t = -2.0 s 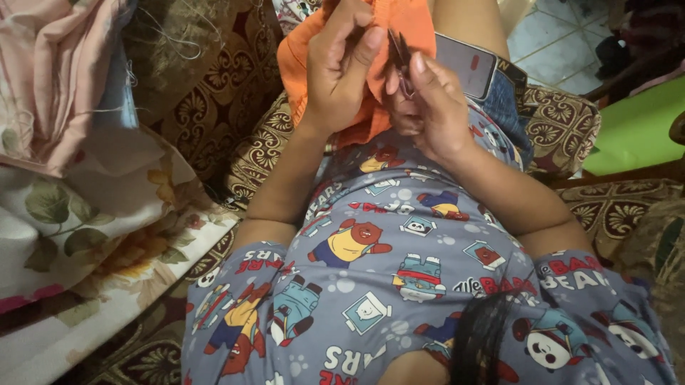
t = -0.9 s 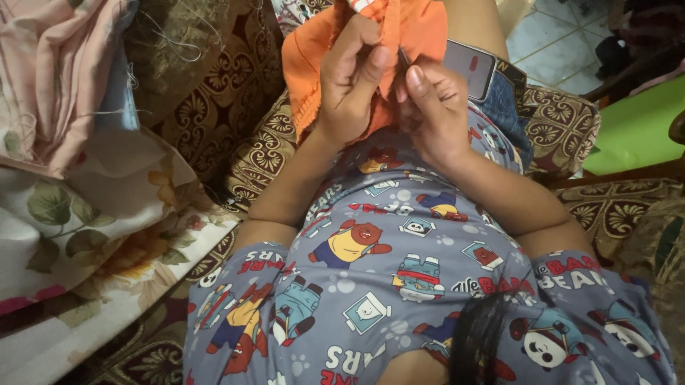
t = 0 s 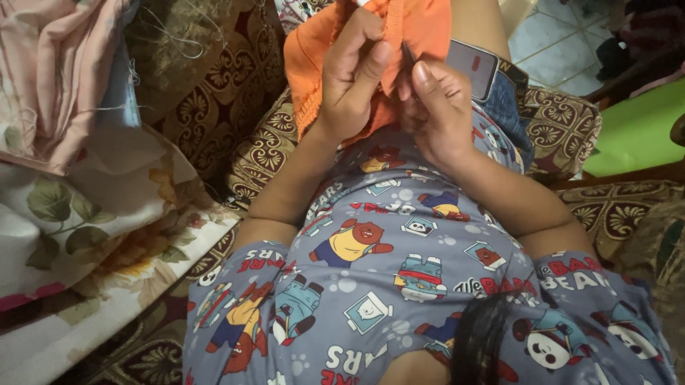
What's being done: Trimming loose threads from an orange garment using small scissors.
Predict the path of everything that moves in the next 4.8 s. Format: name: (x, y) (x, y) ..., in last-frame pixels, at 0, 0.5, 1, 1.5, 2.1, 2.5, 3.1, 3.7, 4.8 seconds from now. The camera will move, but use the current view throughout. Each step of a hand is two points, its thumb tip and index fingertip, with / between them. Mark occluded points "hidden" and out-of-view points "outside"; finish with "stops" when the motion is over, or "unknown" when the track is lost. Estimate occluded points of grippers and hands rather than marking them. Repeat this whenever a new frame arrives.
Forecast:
orange garment with striped trim: (369, 59) (371, 59) (372, 59) (373, 59) (375, 62) (369, 74) (360, 95) (347, 62) (361, 76)
small thread snips: (410, 61) (410, 61) (412, 60) (414, 61) (417, 64) (457, 66) (389, 133) (399, 115) (392, 158)
left hand: (384, 42)/(383, 55) (381, 46)/(377, 57) (386, 49)/(383, 61) (390, 55)/(385, 65) (388, 61)/(380, 72) (368, 71)/(356, 80) (343, 113)/(338, 88) (348, 79)/(353, 101) (352, 33)/(337, 59)
right hand: (422, 71)/(406, 101) (422, 67)/(407, 98) (420, 68)/(409, 102) (424, 69)/(413, 103) (425, 73)/(416, 106) (456, 75)/(434, 100) (349, 133)/(375, 143) (366, 101)/(366, 97) (352, 167)/(384, 148)

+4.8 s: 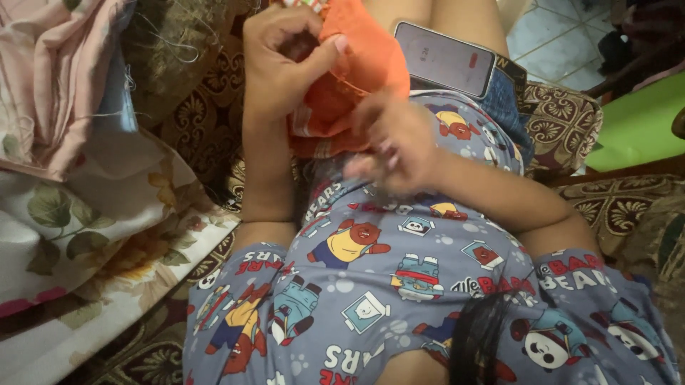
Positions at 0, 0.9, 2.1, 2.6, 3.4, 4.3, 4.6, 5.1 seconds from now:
orange garment with striped trim: (355, 77) (355, 66) stops
small thread snips: (387, 158) (390, 83) (398, 66) (401, 66) (398, 70) stops
left hand: (345, 35)/(331, 61) (363, 53)/(356, 61) (378, 63)/(364, 68) (378, 63)/(362, 68) (375, 69)/(355, 68) (377, 79)/(357, 80) (374, 83)/(355, 79) (373, 84)/(354, 80)
right hand: (347, 168)/(379, 149) (403, 74)/(392, 114) (406, 70)/(410, 111) (414, 70)/(405, 113) (412, 74)/(403, 113) (407, 76)/(405, 119) stops

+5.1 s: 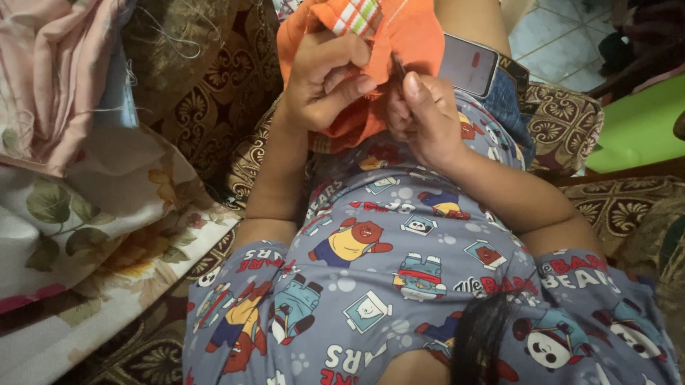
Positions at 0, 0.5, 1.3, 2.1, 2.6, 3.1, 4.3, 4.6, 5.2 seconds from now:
orange garment with striped trim: (364, 64) (366, 67) (365, 66) (346, 80) (350, 98) (362, 82) (365, 82) (362, 71) (361, 66)
small thread snips: (400, 73) (400, 71) (393, 83) (429, 79) (429, 102) (447, 85) (480, 53) (515, 43) (406, 74)
left hand: (377, 84)/(358, 79) (379, 87)/(360, 85) (368, 103)/(347, 96) (357, 129)/(349, 130) (352, 58)/(326, 24) (372, 39)/outside (378, 65)/(364, 66) (367, 27)/(365, 39) (372, 41)/(368, 58)
right hand: (413, 79)/(410, 121) (410, 75)/(412, 116) (404, 85)/(408, 128) (381, 96)/(403, 68) (374, 96)/(409, 116) (392, 74)/(426, 98) (403, 64)/(442, 83) (496, 49)/(467, 76) (426, 72)/(405, 117)

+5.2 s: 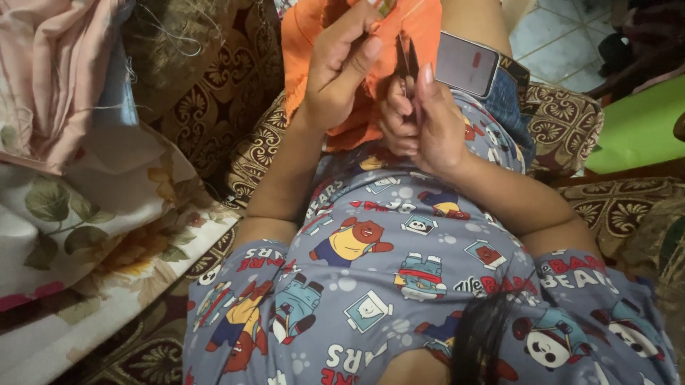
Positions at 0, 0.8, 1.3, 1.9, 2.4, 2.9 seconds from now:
left hand: (375, 39)/(370, 56) (374, 53)/(376, 57) (377, 61)/(376, 65) (373, 61)/(373, 63) (376, 68)/(363, 72) (380, 73)/(358, 79)
right hand: (429, 71)/(407, 117) (413, 68)/(417, 111) (418, 69)/(413, 113) (421, 72)/(412, 114) (421, 70)/(413, 114) (407, 72)/(408, 114)

